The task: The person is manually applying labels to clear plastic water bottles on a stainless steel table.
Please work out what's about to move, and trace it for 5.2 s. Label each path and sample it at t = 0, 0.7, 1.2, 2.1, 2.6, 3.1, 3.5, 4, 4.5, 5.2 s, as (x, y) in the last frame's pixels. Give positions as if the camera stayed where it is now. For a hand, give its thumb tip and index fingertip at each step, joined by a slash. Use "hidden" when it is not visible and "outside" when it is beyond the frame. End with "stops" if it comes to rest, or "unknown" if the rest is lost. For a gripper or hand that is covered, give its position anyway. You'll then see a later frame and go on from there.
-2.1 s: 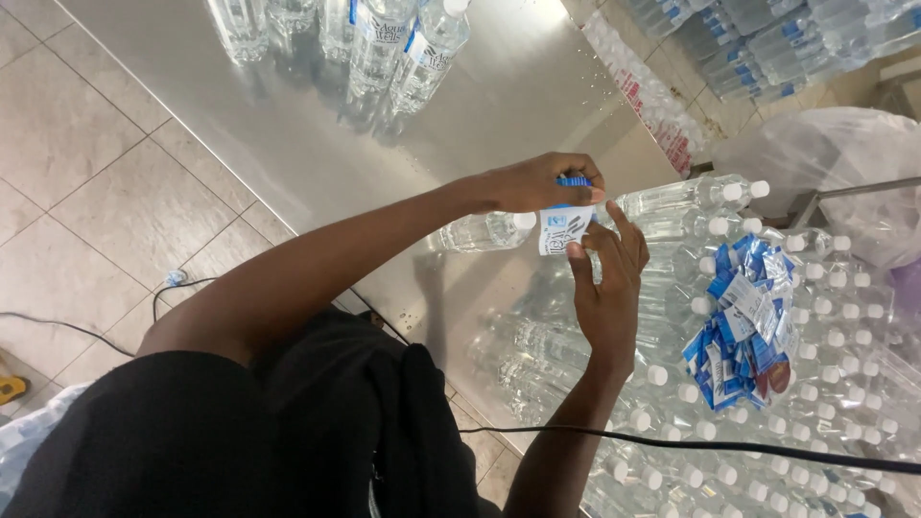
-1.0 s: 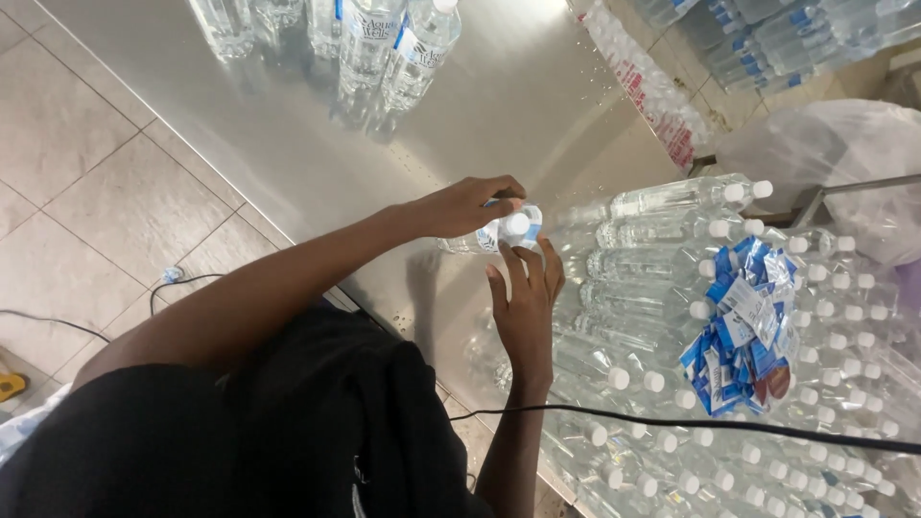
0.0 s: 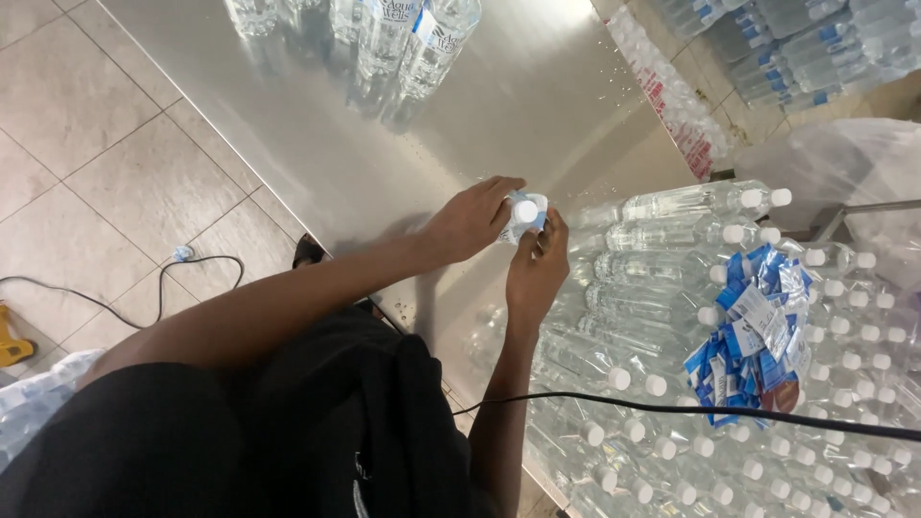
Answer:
clear water bottle with white cap: (507, 223) (509, 222) (509, 224) (506, 223) (504, 224) (506, 223) (501, 222) (495, 220) (486, 214) (326, 30)
blue and white label sleeve: (521, 217) (520, 215) (520, 216) (514, 215) (511, 218) (511, 219) (504, 220) (492, 219) (481, 212) (320, 18)
left hand: (509, 200)/(521, 185) (505, 199)/(515, 187) (506, 202)/(517, 179) (497, 208)/(506, 188) (492, 212)/(507, 185) (493, 210)/(506, 184) (487, 206)/(496, 188) (476, 200)/(484, 195) (461, 193)/(467, 189) (246, 50)/(205, 13)
right hand: (535, 230)/(554, 209) (522, 235)/(555, 213) (510, 233)/(550, 217) (515, 237)/(546, 219) (510, 238)/(546, 219) (514, 238)/(539, 215) (513, 241)/(536, 219) (464, 236)/(522, 211) (453, 226)/(512, 208) (311, 67)/(371, 42)

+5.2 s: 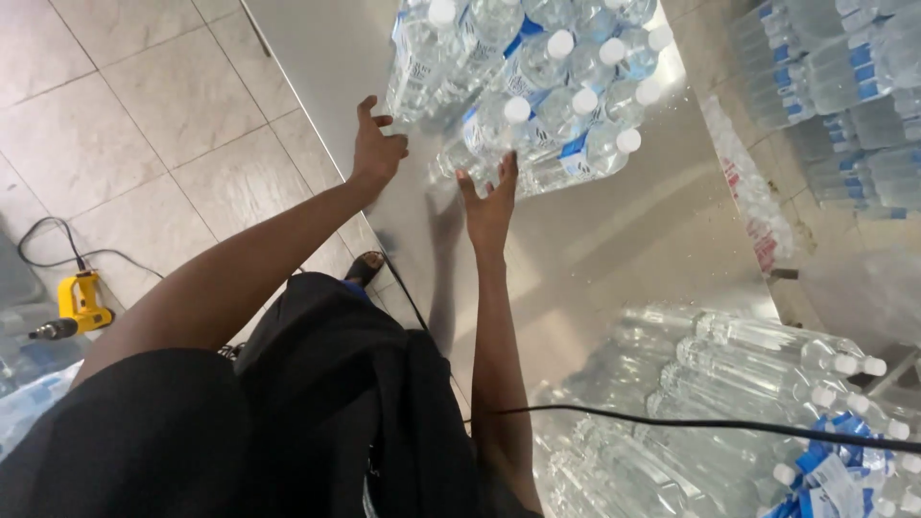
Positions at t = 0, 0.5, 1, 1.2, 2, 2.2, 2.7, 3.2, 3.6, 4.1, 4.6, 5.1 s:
clear water bottle with white cap: (479, 141) (531, 148) stops
blue and white label sleeve: (481, 135) (544, 135) stops
clear water bottle with white cap: (630, 478) (630, 478) (630, 478) (635, 478) (586, 350) (587, 363) stops
blue and white label sleeve: hidden hidden hidden hidden (849, 503) (838, 475) (667, 341) (645, 362) (656, 373) (669, 385) (643, 368) (642, 374)
left hand: (402, 141)/(375, 103) (472, 224)/(475, 208) (615, 497)/(677, 470) (618, 501)/(671, 477) (571, 358)/(611, 305) (671, 349)/(682, 296) (675, 328)/(680, 299) (653, 354)/(680, 345) (703, 368)/(667, 402) (691, 368)/(685, 364) (656, 357)/(662, 342) (666, 373)/(671, 365)
right hand: (462, 175)/(516, 158) (506, 376)/(526, 363) outside outside (876, 517)/(871, 495) (865, 486)/(858, 482) (720, 380)/(708, 343) (620, 348)/(615, 385) (696, 380)/(663, 408) (658, 391)/(690, 393) (657, 376)/(670, 371) (667, 383)/(649, 384)

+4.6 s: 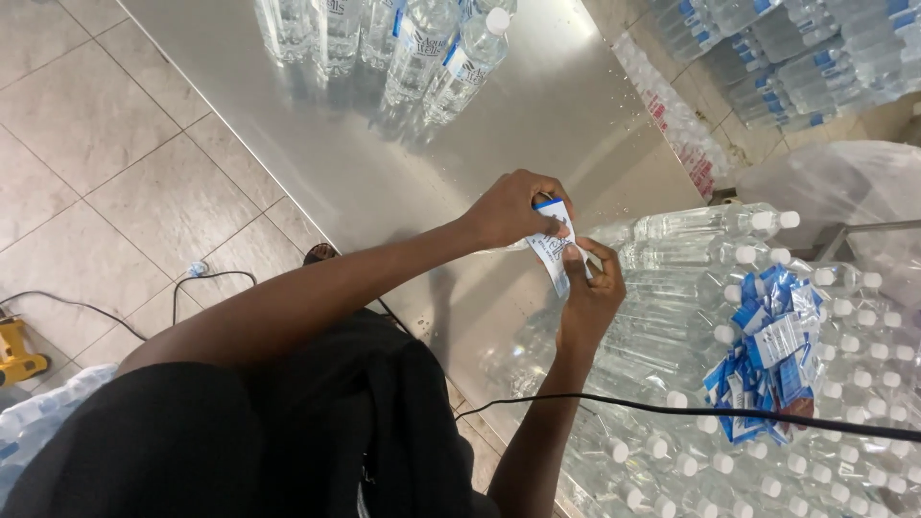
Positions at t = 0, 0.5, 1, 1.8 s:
blue and white label sleeve: (555, 245) (555, 250) (597, 264) (590, 276)
left hand: (565, 231)/(570, 216) (572, 237)/(580, 234) (584, 233)/(597, 240) (572, 237)/(561, 263)
right hand: (567, 246)/(579, 240) (579, 253)/(565, 261) (624, 264)/(598, 252) (625, 276)/(620, 279)

